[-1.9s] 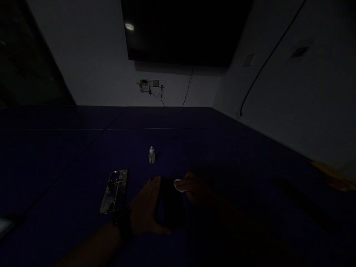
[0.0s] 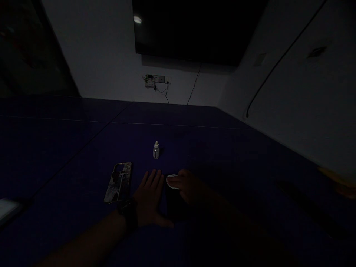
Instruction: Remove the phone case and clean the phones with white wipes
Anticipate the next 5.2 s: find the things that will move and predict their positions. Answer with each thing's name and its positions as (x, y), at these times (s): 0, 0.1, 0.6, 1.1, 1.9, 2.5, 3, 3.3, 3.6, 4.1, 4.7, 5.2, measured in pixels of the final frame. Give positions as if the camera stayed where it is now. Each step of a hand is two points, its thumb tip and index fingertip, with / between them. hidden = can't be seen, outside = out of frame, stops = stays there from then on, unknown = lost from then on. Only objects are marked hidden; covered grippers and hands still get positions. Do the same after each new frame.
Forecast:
white wipe: (173, 182) (170, 179) (171, 176) (170, 182) (172, 181) (176, 176) (172, 177) (176, 176) (176, 181) (182, 179) (179, 176) (179, 178)
right hand: (180, 189)/(166, 185) (178, 188)/(164, 182) (178, 187)/(164, 182) (179, 190)/(164, 185) (179, 189)/(165, 184) (182, 185)/(168, 179) (180, 185)/(165, 180) (181, 185)/(168, 180) (180, 187)/(167, 186) (188, 186)/(175, 183) (187, 186)/(172, 179) (186, 189)/(172, 179)

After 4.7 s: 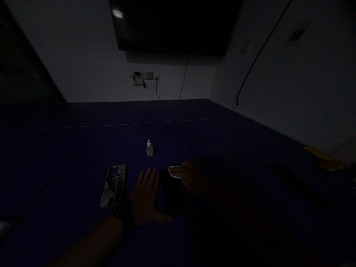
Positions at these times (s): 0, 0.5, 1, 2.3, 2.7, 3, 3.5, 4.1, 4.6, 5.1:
white wipe: (175, 172) (175, 174) (176, 170) (178, 188) (177, 189) (183, 185) (176, 187) (182, 182) (180, 187) (175, 185)
left hand: (172, 225)/(162, 174) (171, 224)/(161, 174) (173, 224)/(161, 175) (173, 224)/(161, 175) (173, 224)/(161, 175) (174, 222)/(161, 175) (173, 219)/(161, 176) stops
right hand: (184, 181)/(169, 175) (182, 183)/(168, 176) (183, 178)/(171, 171) (188, 193)/(172, 187) (187, 194)/(172, 191) (189, 189)/(175, 188) (187, 192)/(172, 189) (189, 187)/(175, 185) (187, 190)/(173, 190) (186, 190)/(171, 186)

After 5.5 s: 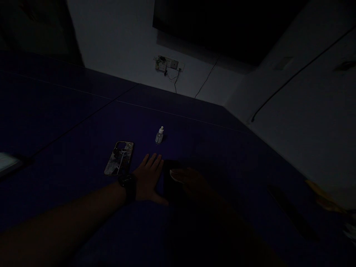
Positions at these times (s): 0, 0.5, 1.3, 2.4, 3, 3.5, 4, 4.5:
right hand: (186, 184)/(172, 176) (186, 182)/(172, 175) (184, 182)/(171, 174) (181, 182)/(169, 179) (181, 181)/(168, 174) (183, 179)/(170, 173) (183, 178)/(171, 173) (179, 181)/(172, 173)

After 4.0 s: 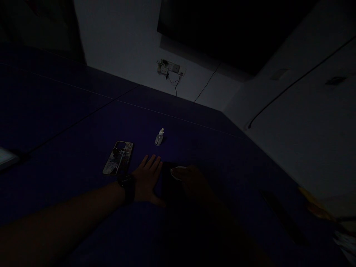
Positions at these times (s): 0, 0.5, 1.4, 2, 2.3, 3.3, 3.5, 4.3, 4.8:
white wipe: (177, 173) (178, 175) (178, 175) (176, 179) (178, 173) (181, 175) (170, 175) (179, 173) (174, 175)
right hand: (181, 181)/(169, 175) (177, 183)/(170, 175) (176, 184)/(169, 175) (176, 187)/(169, 181) (176, 183)/(169, 173) (178, 179)/(172, 175) (171, 189)/(164, 177) (177, 185)/(171, 175) (174, 187)/(167, 178)

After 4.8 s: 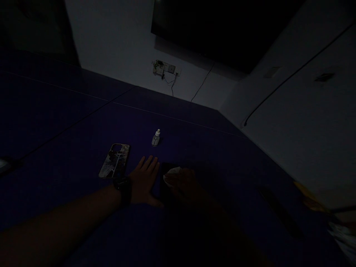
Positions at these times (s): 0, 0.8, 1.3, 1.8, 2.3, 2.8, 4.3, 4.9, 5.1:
white wipe: (171, 175) (178, 175) (177, 176) (177, 176) (170, 179) (179, 180) (174, 179) (178, 188) (175, 187)
right hand: (171, 188)/(165, 179) (177, 182)/(170, 177) (176, 181)/(170, 175) (176, 186)/(169, 177) (171, 189)/(163, 182) (182, 188)/(172, 181) (182, 190)/(169, 182) (186, 196)/(173, 188) (184, 197)/(171, 190)

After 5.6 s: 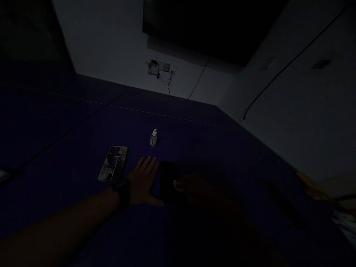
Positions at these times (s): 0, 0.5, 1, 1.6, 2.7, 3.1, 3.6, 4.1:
white wipe: (179, 185) (178, 190) (171, 190) (166, 184) (171, 192) (174, 191) (179, 192) (179, 187)
right hand: (186, 194)/(173, 188) (185, 198)/(172, 191) (180, 199)/(168, 192) (174, 194)/(161, 187) (177, 201)/(165, 199) (182, 200)/(170, 198) (187, 202)/(174, 201) (187, 197)/(173, 193)

